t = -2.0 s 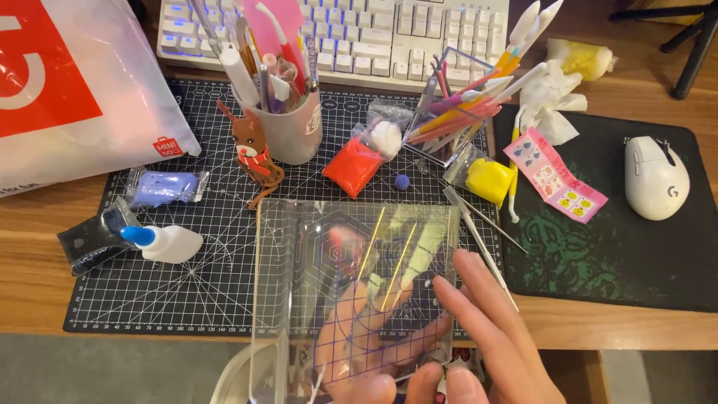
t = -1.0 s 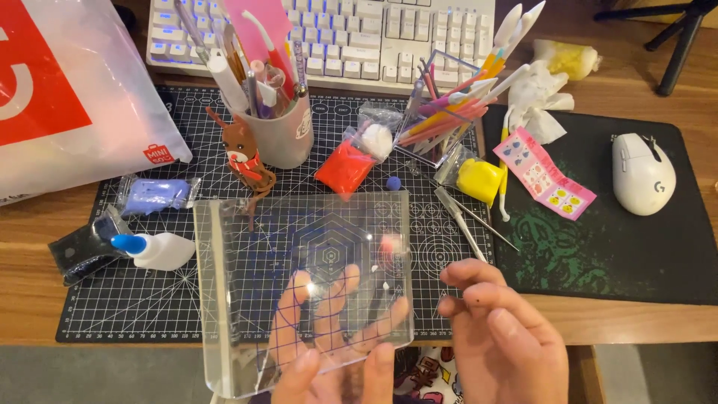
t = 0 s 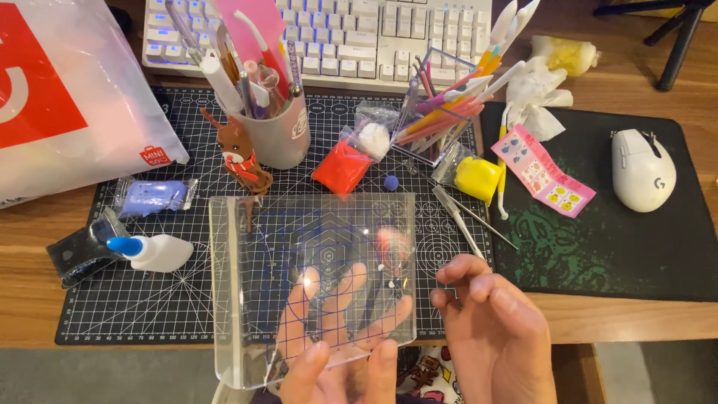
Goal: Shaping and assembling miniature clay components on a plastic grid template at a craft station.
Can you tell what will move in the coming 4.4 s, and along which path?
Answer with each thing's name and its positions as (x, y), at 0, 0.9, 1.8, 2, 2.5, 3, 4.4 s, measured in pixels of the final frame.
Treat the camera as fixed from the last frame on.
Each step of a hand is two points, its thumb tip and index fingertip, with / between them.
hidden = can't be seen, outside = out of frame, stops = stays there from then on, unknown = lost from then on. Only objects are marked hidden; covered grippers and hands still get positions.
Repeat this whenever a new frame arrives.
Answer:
clear acrylic grid plate: (314, 286) (318, 287) (334, 290) (336, 290) (340, 288) (334, 290) (341, 300)
left hand: (388, 349)/(331, 340) (386, 351)/(330, 343) (404, 362)/(347, 339) (407, 369)/(345, 326) (369, 358)/(324, 292) (337, 359)/(339, 291) (413, 282)/(407, 235)
right hand: (492, 289)/(473, 298) (495, 293)/(464, 293) (469, 282)/(452, 289) (470, 280)/(450, 286) (482, 312)/(428, 272) (451, 348)/(420, 275) (432, 363)/(415, 282)

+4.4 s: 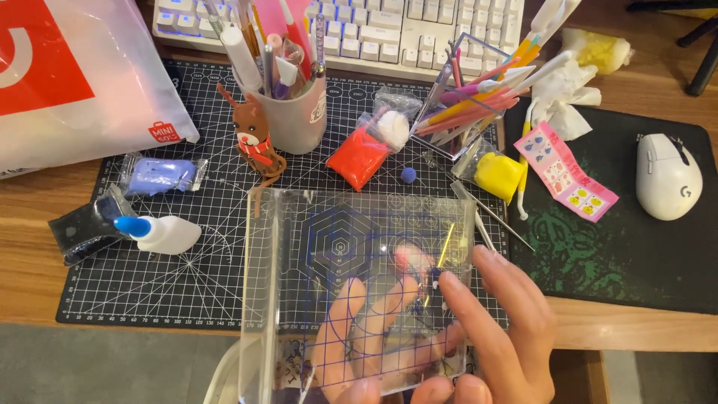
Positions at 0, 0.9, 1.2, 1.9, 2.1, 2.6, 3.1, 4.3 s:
clear acrylic grid plate: (357, 294) (352, 298) (354, 270) (375, 250) (373, 255) (371, 253) (377, 248) (380, 245)
left hand: (435, 280)/(429, 230) (426, 327)/(407, 262) (410, 352)/(334, 311) (388, 316)/(334, 243) (391, 324)/(335, 255) (389, 322)/(335, 253) (385, 314)/(335, 239) (396, 311)/(345, 244)
right hand: (468, 372)/(444, 282) (462, 360)/(445, 279) (469, 319)/(487, 253) (433, 304)/(458, 232) (426, 307)/(466, 240) (426, 304)/(465, 239) (442, 307)/(470, 241) (431, 298)/(472, 239)

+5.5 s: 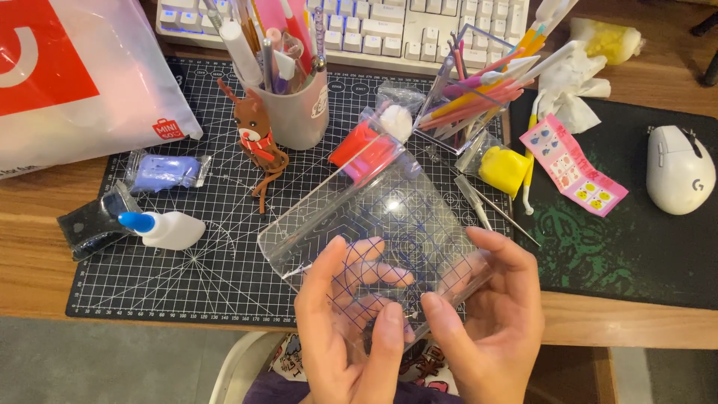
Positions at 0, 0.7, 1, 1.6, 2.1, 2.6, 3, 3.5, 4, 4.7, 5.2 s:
clear acrylic grid plate: (376, 245) (351, 255) (366, 274) (364, 270) (359, 260) (376, 247) (380, 246) (382, 248) (391, 252) (389, 236) (391, 234)
left hand: (393, 308)/(341, 243) (349, 282)/(299, 213) (350, 287)/(312, 211) (360, 284)/(330, 210) (366, 277)/(327, 205) (381, 264)/(343, 198) (379, 262)/(343, 197) (370, 264)/(343, 199) (370, 272)/(364, 209) (373, 264)/(357, 212) (391, 272)/(382, 221)
right hand: (429, 293)/(469, 237) (441, 273)/(439, 228) (430, 269)/(414, 254) (397, 263)/(397, 251) (414, 251)/(411, 251) (451, 252)/(441, 258) (472, 255)/(473, 267) (505, 260)/(499, 278) (520, 261)/(505, 280) (491, 259)/(476, 276) (489, 255)/(473, 269)

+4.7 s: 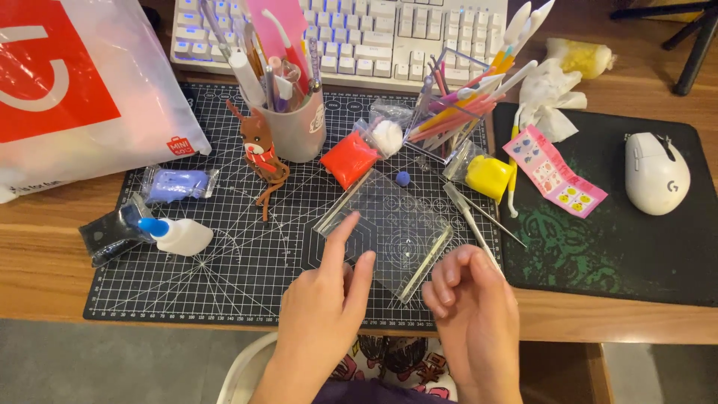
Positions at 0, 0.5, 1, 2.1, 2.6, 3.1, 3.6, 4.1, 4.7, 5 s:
tiny black clay dot: hidden hidden hidden hidden hidden (419, 264) (397, 257) (378, 259) (399, 263) (398, 262)
left hand: (369, 260)/(354, 215) (385, 267)/(377, 221) (369, 274)/(351, 226) (405, 297)/(414, 278) (408, 298)/(418, 280) (399, 284)/(419, 273) (376, 276)/(401, 263) (357, 286)/(379, 258) (384, 305)/(393, 262) (386, 307)/(394, 262)
right hand: (475, 252)/(462, 268) (474, 250)/(460, 263) (465, 253)/(455, 260) (428, 266)/(405, 284) (433, 268)/(412, 277) (436, 270)/(408, 276) (436, 288)/(439, 275) (444, 284)/(438, 269) (409, 302)/(405, 264) (407, 301)/(404, 265)

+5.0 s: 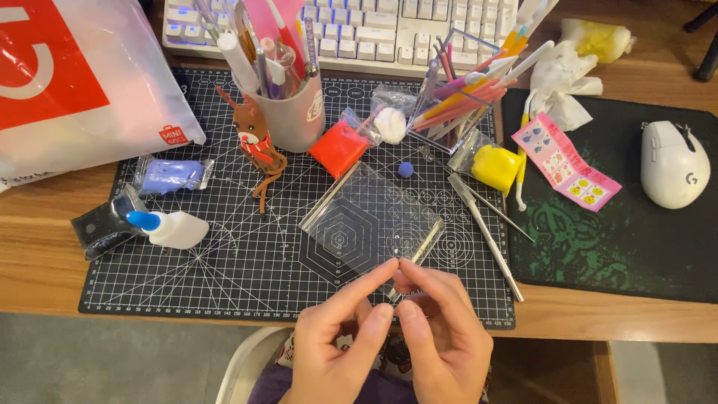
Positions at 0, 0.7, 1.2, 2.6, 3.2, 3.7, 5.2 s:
clear acrylic grid plate: (371, 227) (371, 227) (371, 227) (377, 246) (392, 263) (385, 259) (385, 249)
left hand: (385, 309)/(394, 262) (389, 302)/(389, 259) (354, 295)/(343, 264) (309, 277)/(380, 219) (330, 302)/(405, 236) (321, 298)/(394, 269) (327, 285)/(385, 228)
right hand: (407, 303)/(404, 265) (421, 290)/(402, 266) (432, 287)/(441, 248) (436, 379)/(439, 315) (440, 384)/(444, 322) (429, 380)/(434, 322) (427, 357)/(429, 316)

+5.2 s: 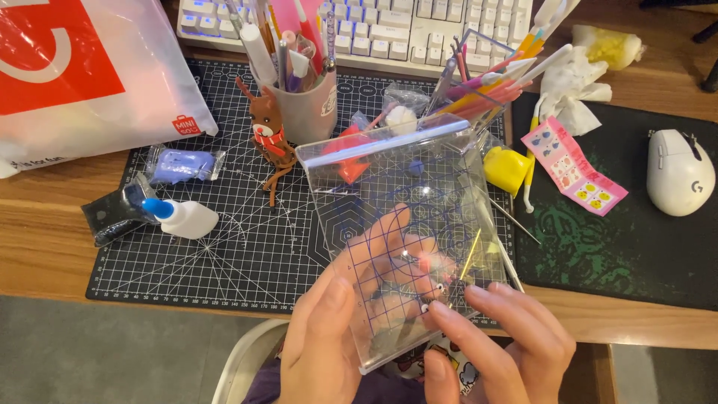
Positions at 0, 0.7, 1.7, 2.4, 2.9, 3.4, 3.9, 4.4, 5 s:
clear acrylic grid plate: (401, 238) (364, 229) (360, 230) (372, 235) (376, 236) (376, 236) (376, 236) (380, 237) (385, 238)
left hand: (347, 269)/(400, 219) (320, 250)/(370, 211) (307, 247)/(353, 211) (324, 252)/(368, 217) (326, 252)/(369, 217) (326, 255)/(372, 215) (329, 253)/(371, 214) (329, 255)/(373, 216) (336, 255)/(380, 217)
right hand: (439, 345)/(441, 305) (451, 333)/(444, 297) (467, 315)/(459, 301) (459, 313)/(448, 307) (462, 310)/(449, 308) (439, 306)/(439, 298) (446, 314)/(445, 313) (454, 317)/(449, 302) (452, 302)/(447, 297)

